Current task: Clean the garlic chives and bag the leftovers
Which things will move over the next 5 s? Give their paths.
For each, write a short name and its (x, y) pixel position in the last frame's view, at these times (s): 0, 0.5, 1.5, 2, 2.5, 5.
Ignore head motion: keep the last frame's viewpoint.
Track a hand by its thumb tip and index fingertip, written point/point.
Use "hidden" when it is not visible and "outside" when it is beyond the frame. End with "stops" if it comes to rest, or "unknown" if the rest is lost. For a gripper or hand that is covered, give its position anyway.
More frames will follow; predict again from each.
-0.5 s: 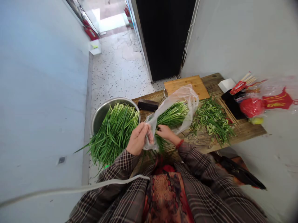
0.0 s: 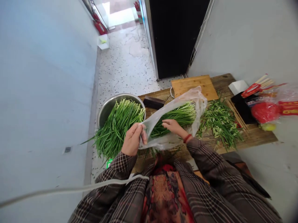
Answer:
translucent plastic bag: (175, 118) (177, 120) (179, 126) stops
steel basin: (121, 120) (121, 120) (121, 120) (121, 120) (121, 120) (130, 131)
left hand: (143, 126)/(145, 129) (149, 126)/(151, 129) (172, 163)/(173, 160) (140, 135)/(135, 124) (124, 123)/(126, 120) unknown
right hand: (163, 123)/(162, 123) (190, 130)/(189, 131) (152, 147)/(148, 142) (157, 137)/(156, 134) (133, 129)/(133, 128) (137, 130)/(138, 132)

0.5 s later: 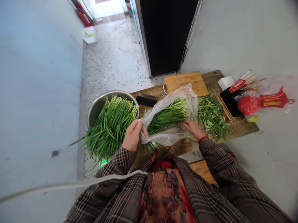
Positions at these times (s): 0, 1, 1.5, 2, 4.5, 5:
translucent plastic bag: (170, 116) (172, 121) stops
steel basin: (112, 118) (112, 118) (112, 118) (112, 118) (123, 129) (123, 133)
large pile of garlic chives: (111, 127) (111, 127) (107, 132) (109, 127) hidden (112, 131)
left hand: (141, 123)/(144, 126) (166, 158)/(167, 155) (133, 133)/(127, 122) (116, 122)/(118, 119) unknown
right hand: (183, 125)/(182, 127) (146, 144)/(142, 140) (151, 134)/(150, 132) (126, 127)/(126, 126) (130, 128)/(131, 130) (116, 133)/(122, 125)

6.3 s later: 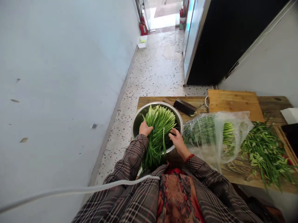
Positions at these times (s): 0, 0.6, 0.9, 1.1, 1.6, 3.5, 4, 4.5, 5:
translucent plastic bag: (217, 136) (217, 136) (217, 136) (217, 136) (217, 136) (213, 134) (223, 144) (227, 143) (221, 140)
large pile of garlic chives: (157, 131) (150, 134) (153, 130) stops
small bunch of garlic chives: hidden (162, 133) (170, 149) (170, 150) (170, 148) hidden (259, 166) (238, 140) (237, 140)
left hand: (152, 127)/(149, 122) (161, 136)/(159, 127) (157, 138)/(158, 131) (158, 137)/(161, 132) (163, 144)/(166, 140) (213, 150)/(213, 151) (206, 144)/(205, 144) (212, 143)/(212, 143) (202, 137)/(202, 135)
right hand: (169, 134)/(171, 129) (154, 132)/(155, 125) (172, 134)/(173, 133) (171, 138)/(173, 137) (170, 134)/(170, 133) unknown

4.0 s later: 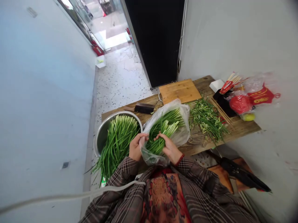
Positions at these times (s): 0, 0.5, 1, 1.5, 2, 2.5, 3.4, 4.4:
translucent plastic bag: (165, 130) (162, 127) (160, 127) (161, 129) (162, 129) (163, 130) (166, 130) (162, 122)
small bunch of garlic chives: (161, 138) (164, 124) (160, 124) (163, 127) (164, 128) (164, 128) (165, 130) (167, 124)
left hand: (145, 137)/(148, 137) (144, 134)/(146, 134) (139, 132)/(142, 131) (141, 135)/(143, 134) (139, 133)/(142, 132) (140, 135)/(143, 135) (137, 134)/(139, 134) (129, 119)/(128, 118)
right hand: (159, 133)/(159, 134) (159, 119)/(160, 118) (162, 130)/(161, 126) (157, 130)/(155, 125) (181, 136)/(178, 135) (184, 118)/(187, 115) (200, 116)/(199, 117) (166, 154)/(163, 151)

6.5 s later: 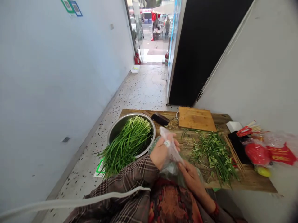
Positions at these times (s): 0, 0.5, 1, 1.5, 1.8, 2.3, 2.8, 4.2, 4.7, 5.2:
translucent plastic bag: (173, 162) (182, 162) (175, 169) (182, 162) (182, 159) (181, 162) (187, 155) (179, 159) (176, 160) (178, 162)
thick bunch of garlic chives: (175, 170) (183, 168) (175, 173) (180, 164) (178, 160) (180, 167) (187, 158) (179, 163) (176, 165) (177, 166)
left hand: (171, 134)/(175, 136) (193, 138)/(197, 142) (186, 166)/(192, 151) (162, 151)/(165, 149) (131, 129)/(134, 129) (180, 158)/(183, 152) (186, 144)/(187, 145) (183, 156)/(182, 156) (176, 147)/(173, 151) (188, 156)/(190, 153)
right hand: (176, 165)/(173, 167) (169, 168)/(166, 164) (182, 155)/(175, 159) (194, 148)/(190, 153) (200, 144)/(198, 149) (180, 155)/(179, 154) (186, 146)/(186, 142) (193, 156)/(186, 156) (177, 162)/(173, 163) (175, 158)/(172, 157)

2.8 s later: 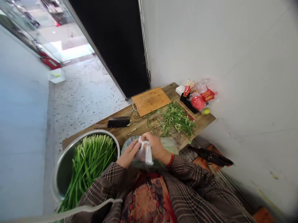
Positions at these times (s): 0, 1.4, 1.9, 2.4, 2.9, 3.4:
translucent plastic bag: (148, 152) (142, 162) (142, 164) (146, 162) stops
thick bunch of garlic chives: (149, 155) (144, 167) (144, 168) (147, 166) (147, 168) (145, 168)
left hand: (141, 144)/(144, 142) (144, 157)/(145, 155) (131, 156)/(134, 158) (150, 152)/(151, 147) (143, 159)/(146, 153) (144, 155)/(146, 156)
right hand: (144, 144)/(141, 140) (150, 151)/(148, 154) (145, 163)/(144, 166) (143, 160)/(142, 159) (144, 160)/(145, 161) (149, 151)/(150, 152)

